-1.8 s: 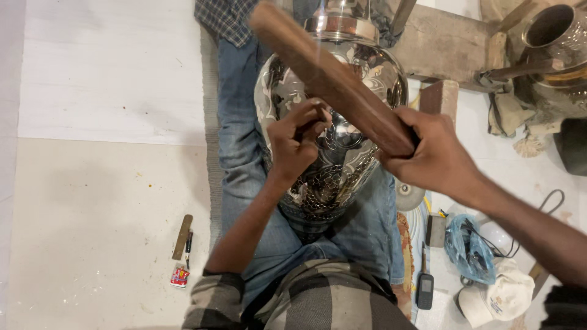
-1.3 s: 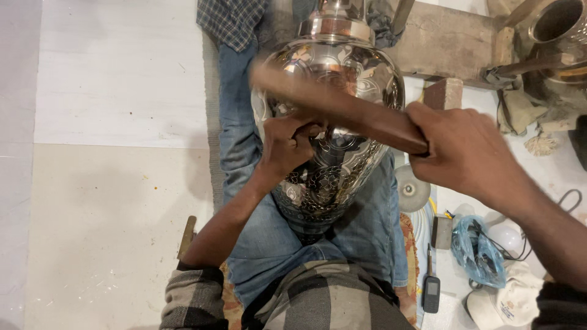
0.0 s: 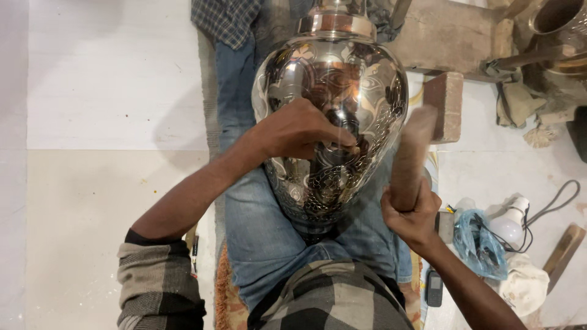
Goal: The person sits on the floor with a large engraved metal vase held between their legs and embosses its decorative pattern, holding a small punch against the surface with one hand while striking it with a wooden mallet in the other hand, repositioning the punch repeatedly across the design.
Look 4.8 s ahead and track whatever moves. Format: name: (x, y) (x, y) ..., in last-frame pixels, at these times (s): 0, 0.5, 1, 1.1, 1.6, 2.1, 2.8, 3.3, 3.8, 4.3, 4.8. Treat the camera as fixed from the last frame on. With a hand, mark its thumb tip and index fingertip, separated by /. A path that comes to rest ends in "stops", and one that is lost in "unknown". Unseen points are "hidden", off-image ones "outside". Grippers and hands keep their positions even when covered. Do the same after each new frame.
flat wooden mallet stick: (411, 160) (338, 121) (289, 108) (289, 94) (338, 52) (316, 79) (324, 93) (349, 132) (434, 193) (382, 204) (382, 168)
small metal punch: (353, 148) (314, 138) (299, 133) (295, 124) (322, 123) (319, 125) (321, 136) (336, 147) (351, 158) (348, 171) (322, 130)
left hand: (320, 145)/(348, 142) (303, 131)/(317, 118) (298, 135)/(301, 121) (301, 132)/(300, 118) (303, 123)/(316, 112) (300, 130)/(316, 112) (303, 136)/(324, 126) (310, 145)/(338, 134) (315, 145)/(352, 153) (320, 146)/(352, 165) (311, 134)/(325, 122)
right hand: (388, 195)/(401, 182) (410, 164)/(417, 137) (381, 137)/(371, 104) (381, 139)/(372, 107) (379, 138)/(383, 111) (386, 151)/(394, 125) (394, 166)/(398, 140) (392, 187)/(401, 166) (377, 211)/(386, 211) (368, 216)/(378, 215) (355, 206)/(368, 194)

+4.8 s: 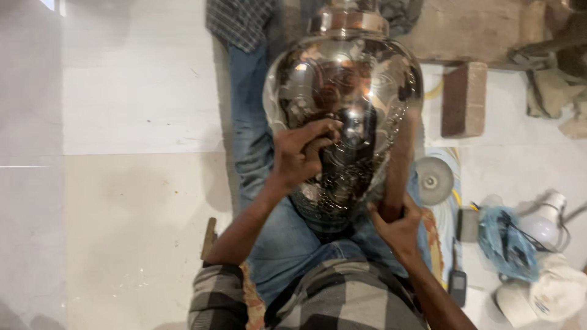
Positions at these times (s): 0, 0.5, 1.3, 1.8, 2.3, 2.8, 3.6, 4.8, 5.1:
flat wooden mallet stick: (399, 165) (344, 123) (296, 83) (298, 105) (319, 107) (402, 162) (429, 204) (373, 115) (326, 107)
small metal punch: (334, 129) (328, 129) (319, 129) (325, 138) (344, 145) (363, 152) (360, 160) (336, 133) (332, 139)
left hand: (323, 134)/(336, 121) (310, 134)/(326, 123) (306, 137)/(311, 119) (312, 135)/(321, 122) (313, 139)/(331, 128) (323, 152)/(360, 149) (328, 153)/(360, 156) (319, 136)/(335, 120) (313, 145)/(328, 129)
right hand: (371, 205)/(384, 193) (426, 157)/(425, 137) (390, 138)/(374, 95) (390, 137)/(375, 105) (408, 159)/(411, 133) (399, 197)/(417, 187) (383, 220)/(395, 216) (393, 179)/(401, 149) (412, 159)/(411, 124)

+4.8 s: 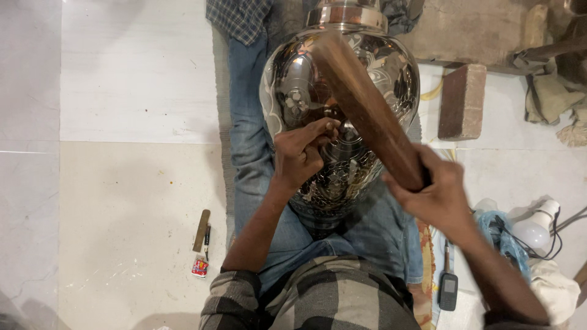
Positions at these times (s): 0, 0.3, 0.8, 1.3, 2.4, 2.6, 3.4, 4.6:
flat wooden mallet stick: (370, 112) (323, 101) (329, 100) (303, 120) (376, 116) (411, 131) (404, 177) (390, 161)
small metal punch: (332, 128) (328, 134) (319, 130) hidden (354, 133) (358, 136) (295, 126) (209, 148)
left hand: (315, 131)/(332, 115) (310, 140)/(325, 124) (316, 133)/(315, 122) (311, 141)/(318, 131) (323, 149)/(346, 129) (331, 144)/(360, 136) (292, 129)/(291, 120) (216, 149)/(205, 141)
right hand: (387, 176)/(396, 147) (405, 156)/(406, 120) (398, 159)/(387, 126) (392, 148)/(387, 121) (403, 182)/(407, 155) (395, 184)/(411, 166) (372, 210)/(385, 203) (370, 202)/(375, 191)

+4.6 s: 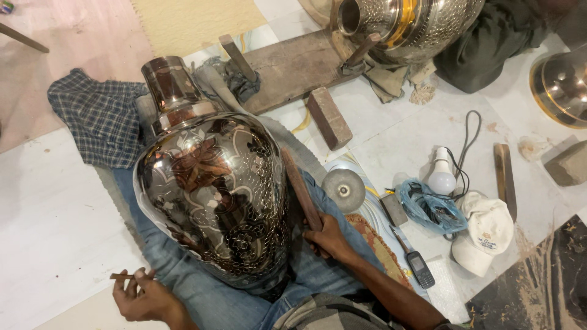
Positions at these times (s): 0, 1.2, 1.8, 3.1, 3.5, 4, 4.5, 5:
flat wooden mallet stick: (302, 190) (299, 190) (299, 190) (310, 187) (281, 187) (242, 173) (182, 186) (186, 216)
small metal punch: (128, 277) (294, 253) (217, 242) (192, 223) (188, 214) (218, 202) (216, 206) (219, 225)
left hand: (137, 273)/(122, 272) (300, 261)/(297, 247) (232, 247)/(221, 233) (194, 226)/(185, 218) (193, 217)/(185, 209) (209, 212)/(212, 195) (211, 221)/(208, 200) (212, 223)/(206, 213)
right hand: (305, 234)/(306, 221) (301, 232)/(304, 221) (301, 233)/(303, 222) (306, 231)/(311, 219) (287, 232)/(295, 217) (278, 221)/(275, 192) (271, 204)/(260, 184) (266, 207)/(246, 190)

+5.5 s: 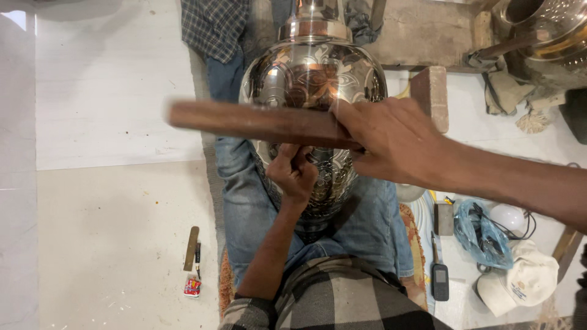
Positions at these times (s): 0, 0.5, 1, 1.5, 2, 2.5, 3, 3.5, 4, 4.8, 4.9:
flat wooden mallet stick: (268, 125) (282, 115) (324, 131) (404, 184) (367, 169) (276, 149) (291, 160) (285, 137) (366, 138) (376, 94) (324, 118)
small metal punch: hidden hidden hidden (345, 167) (306, 153) hidden hidden hidden (346, 144) (319, 149) (316, 151)
left hand: (296, 151)/(301, 135) (301, 149)/(308, 136) (308, 156)/(326, 140) (312, 157)/(347, 163) (311, 158)/(312, 152) (302, 164)/(298, 154) (305, 164)/(305, 156) (311, 160)/(318, 145) (319, 150)/(344, 138) (310, 161)/(321, 143) (308, 167)/(316, 148)
right hand: (370, 152)/(354, 124) (373, 154)/(364, 127) (384, 179)/(384, 153) (363, 201)/(382, 191) (352, 209)/(365, 200) (369, 177)/(349, 136) (357, 161)/(352, 142) (384, 165)/(377, 141) (370, 196)/(381, 184) (391, 162)/(398, 144) (394, 172)/(393, 148)

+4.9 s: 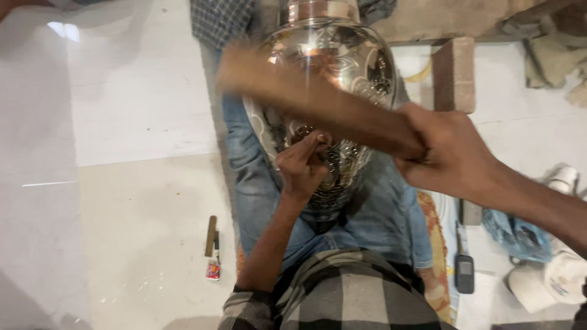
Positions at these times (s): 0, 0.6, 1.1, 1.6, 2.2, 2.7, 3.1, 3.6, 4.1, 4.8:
flat wooden mallet stick: (323, 104) (298, 138) (291, 147) (278, 154) (362, 115) (386, 151) (405, 116) (269, 126) (255, 158) (329, 88)
small metal punch: (321, 139) hidden hidden hidden (333, 129) (338, 131) (343, 133) hidden hidden (288, 136)
left hand: (314, 156)/(320, 136) (312, 152)/(313, 140) (311, 157)/(312, 146) (310, 157)/(309, 149) (317, 142)/(330, 122) (324, 143)/(359, 140) (319, 149)/(340, 130) (307, 154)/(310, 143) (311, 160)/(314, 165) (298, 139)/(288, 125)
right hand: (400, 158)/(398, 132) (386, 148)/(374, 124) (378, 154)/(365, 132) (363, 147)/(357, 130) (393, 172)/(394, 147) (394, 180)/(406, 173) (393, 161)/(400, 145) (378, 145)/(368, 128) (350, 157)/(343, 136) (364, 157)/(369, 136)

